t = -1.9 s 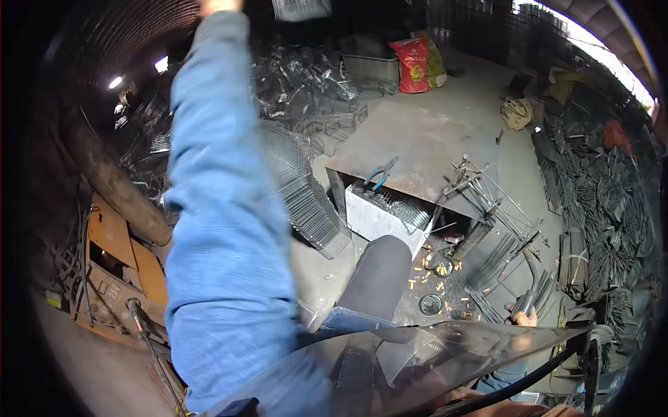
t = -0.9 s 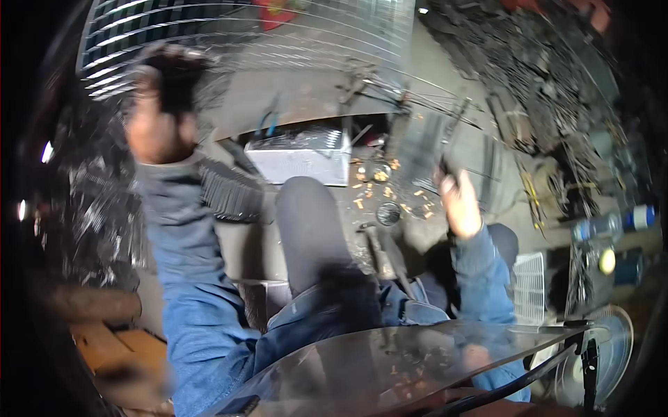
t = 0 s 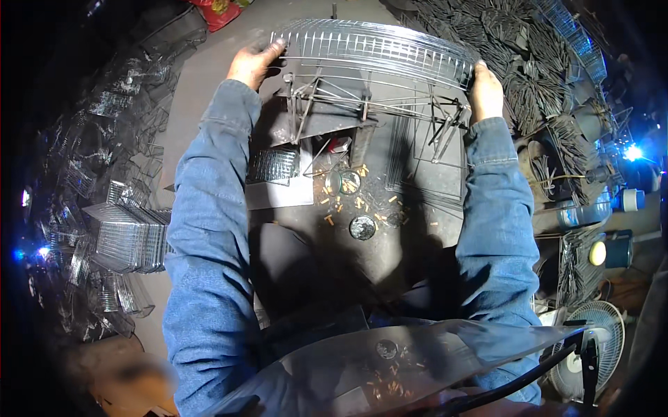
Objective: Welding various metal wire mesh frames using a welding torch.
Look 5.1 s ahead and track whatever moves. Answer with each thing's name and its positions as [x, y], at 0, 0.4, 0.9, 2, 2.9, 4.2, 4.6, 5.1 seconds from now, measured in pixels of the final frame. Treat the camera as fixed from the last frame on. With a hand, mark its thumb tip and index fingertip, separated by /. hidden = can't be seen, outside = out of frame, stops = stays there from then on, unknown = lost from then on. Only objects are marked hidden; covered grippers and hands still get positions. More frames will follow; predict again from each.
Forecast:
welding torch: [361, 301] [361, 301] [361, 301] [361, 301] [361, 301] [363, 278] [427, 294] [493, 268]
long bent wire mesh frame: [376, 52] [369, 69] [385, 52] [385, 52] [378, 53] [381, 65] [367, 69] [369, 68]
small wire mesh end panel: hidden hidden [256, 340] [221, 340] [371, 135] [379, 126] [367, 131] [369, 130]
rotating metal rod jig: [371, 107] [371, 107] [371, 107] [390, 90] [372, 130] [393, 145] stops
left hand: [285, 45]/[281, 51] [304, 105]/[306, 100] [247, 331]/[250, 331] [211, 351]/[214, 347] [370, 147]/[370, 70] [384, 136]/[400, 85] [361, 138]/[374, 85] [366, 138]/[377, 84]
right hand: [482, 63]/[470, 66] [493, 77]/[491, 87] [412, 137]/[420, 128] [457, 121]/[462, 115] [406, 152]/[411, 148] [357, 278]/[358, 265] [417, 300]/[414, 256] [466, 267]/[461, 240]

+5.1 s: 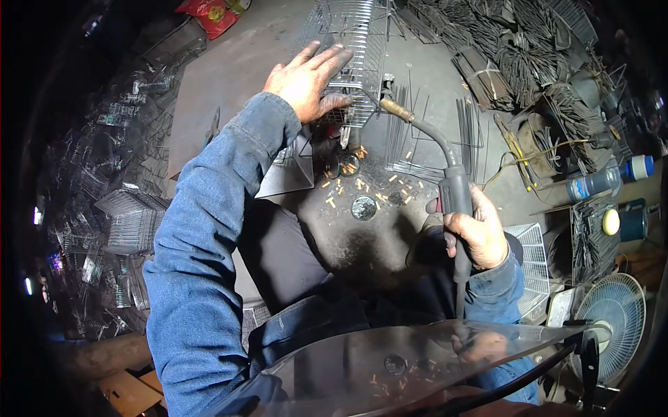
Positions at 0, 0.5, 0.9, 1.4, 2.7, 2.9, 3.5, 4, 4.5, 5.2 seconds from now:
welding torch: [453, 179] [448, 181] [447, 179] [442, 174] [485, 124] [477, 119] [465, 128] [458, 131] [441, 132] [448, 137]
long bent wire mesh frame: [350, 47] [351, 41] [348, 42] hidden [316, 43] [315, 40] [314, 40] [312, 40] [316, 40] [323, 39]
small wire mesh end panel: [347, 96] [343, 98] [341, 96] hidden [406, 64] [416, 61] [415, 58] [414, 59] [408, 49] [415, 49]
rotating metal rod jig: [360, 99] [360, 99] [360, 99] [360, 99] [375, 84] [390, 71] stops
right hand: [453, 219]/[447, 193] [447, 220]/[440, 190] [445, 218]/[439, 188] [440, 223]/[435, 182] [483, 145]/[478, 131] [474, 137]/[470, 127] [458, 150]/[457, 137] [450, 147]/[456, 134] [445, 139]/[432, 138] [449, 144]/[434, 141]

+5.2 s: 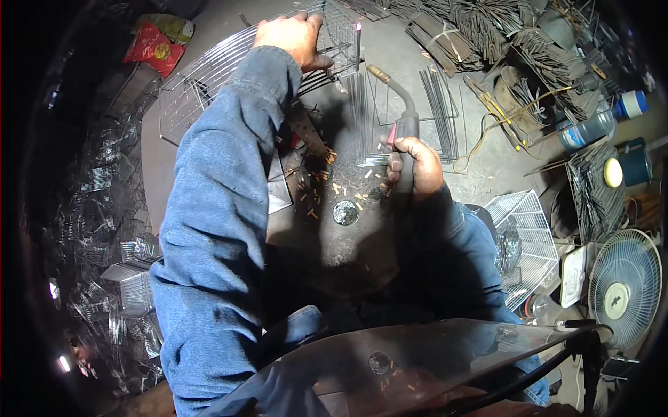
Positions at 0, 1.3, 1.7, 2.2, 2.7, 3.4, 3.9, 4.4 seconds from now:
welding torch: [408, 126] [392, 126] [420, 193] [369, 264] stops
long bent wire mesh frame: [245, 63] [243, 59] [274, 71] [261, 89] [259, 62] [205, 101] [205, 101] [242, 81]
small wire mesh end panel: [341, 42] [340, 41] [319, 29] [270, 41] hidden hidden hidden hidden
small wire mesh end panel: hidden hidden hidden hidden [572, 193] [256, 135] [317, 110] [300, 127]
rotating metal rod jig: [308, 85] [308, 85] [259, 109] [242, 147] [256, 136] [244, 144] stops
left hand: [327, 60]/[318, 14] [324, 58]/[312, 15] [276, 26]/[256, 15] [235, 105]/[219, 95] [260, 94]/[236, 90] [208, 159]/[204, 132] [273, 124]/[269, 100] [286, 125]/[270, 83]
right hand: [403, 142]/[386, 142] [379, 146]/[381, 141] [425, 221]/[433, 187] [496, 221]/[503, 221] [570, 219]/[567, 216] [316, 126]/[321, 111] [364, 103]/[371, 94] [343, 130]/[348, 126]

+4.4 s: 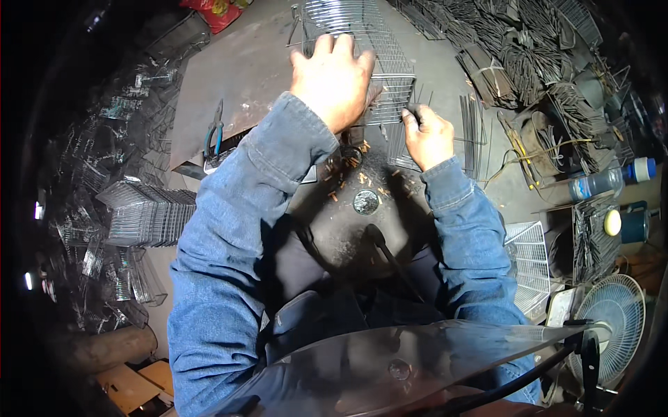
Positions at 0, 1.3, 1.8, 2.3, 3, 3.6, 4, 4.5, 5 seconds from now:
welding torch: [383, 248] [374, 233] [454, 210] [458, 183] [452, 182] [434, 193] [439, 191] [435, 192] [516, 132]
long bent wire mesh frame: [355, 36] [350, 39] [349, 42] [349, 41] [348, 40] [350, 59] [351, 56] [348, 56] [354, 49]
small wire mesh end panel: [378, 96] [342, 98] [337, 99] [335, 101] [332, 102] [333, 101] [331, 99] [331, 100] [422, 83]
left hand: [371, 88]/[371, 50] [341, 104]/[346, 52] [334, 101]/[343, 49] unknown
right hand: [409, 112]/[413, 111] [364, 235]/[375, 230] [457, 264]/[454, 219] [448, 218]/[441, 195] [443, 218]/[435, 192] [433, 220]/[422, 212] [429, 222]/[415, 206] [424, 223]/[414, 204] [502, 154]/[493, 147]

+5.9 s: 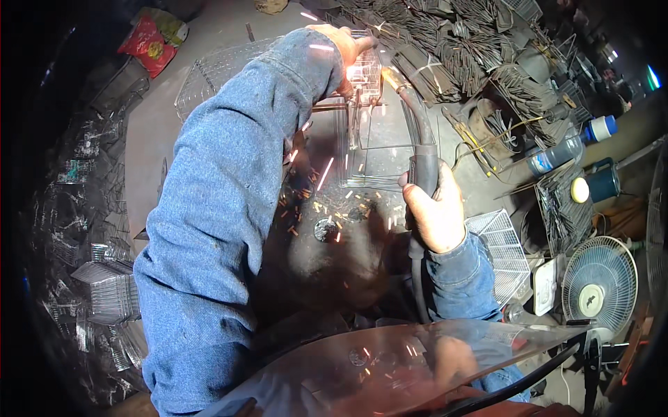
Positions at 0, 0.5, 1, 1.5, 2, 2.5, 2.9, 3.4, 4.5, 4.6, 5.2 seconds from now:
welding torch: [425, 154] [424, 157] [436, 172] [427, 173] [434, 169] [396, 177] [393, 204] [397, 179] [342, 286] stops
long bent wire mesh frame: [258, 74] [250, 65] [253, 66] [246, 67] [251, 70] [272, 63] outside hidden hidden hidden hidden
small wire mesh end panel: [360, 86] [363, 74] [368, 73] [362, 72] [362, 68] [361, 48] hidden hidden hidden hidden hidden
long bent wire mesh frame: hidden hidden hidden hidden hidden hidden hidden [89, 315] [164, 113] [178, 102] [274, 62]
right hand: [413, 191]/[415, 170] [415, 188]/[419, 165] [423, 202]/[426, 183] [417, 203]/[419, 187] [424, 196]/[425, 180] [394, 195]/[391, 188] [388, 185]/[379, 178] [403, 181]/[398, 173] [448, 110]/[412, 103] [474, 87]/[434, 83] [381, 32]/[383, 40]

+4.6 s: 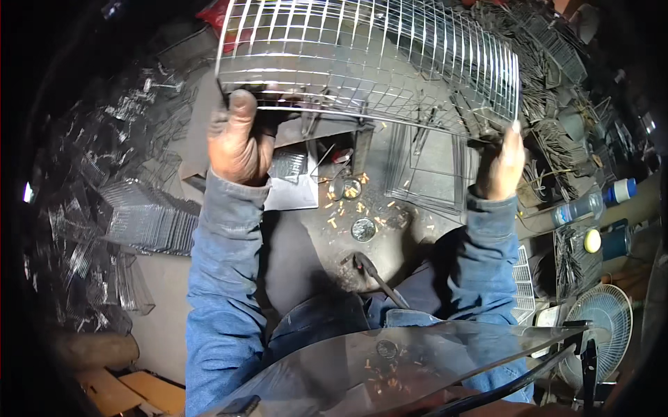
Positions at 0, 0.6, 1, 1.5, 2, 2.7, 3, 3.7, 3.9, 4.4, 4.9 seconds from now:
long bent wire mesh frame: [371, 60] [382, 67] [393, 76] [378, 85] [378, 85] [378, 85] [378, 85] [378, 85] [378, 85] [378, 74] [381, 76]
small wire mesh end panel: hidden hidden hidden hidden hidden hidden [228, 221] [368, 213] [374, 200] [377, 126] [376, 128]
left hand: [229, 90]/[245, 71] [311, 64]/[305, 71] [298, 86]/[293, 91] [216, 290]/[219, 296] [206, 307]/[207, 311] [182, 282]/[179, 283] [210, 205]/[203, 194] [368, 195]/[370, 199] [373, 174]/[368, 162] [389, 133]/[395, 89] [380, 134]/[385, 86]
right hand: [524, 123]/[497, 116] [459, 69]/[458, 76] [463, 72]/[465, 85] [381, 156]/[394, 146] [417, 140]/[425, 139] [408, 137]/[417, 137] [399, 160]/[407, 152] [411, 192]/[409, 162] [414, 180]/[414, 172] [402, 144]/[407, 146] [396, 145]/[399, 146]

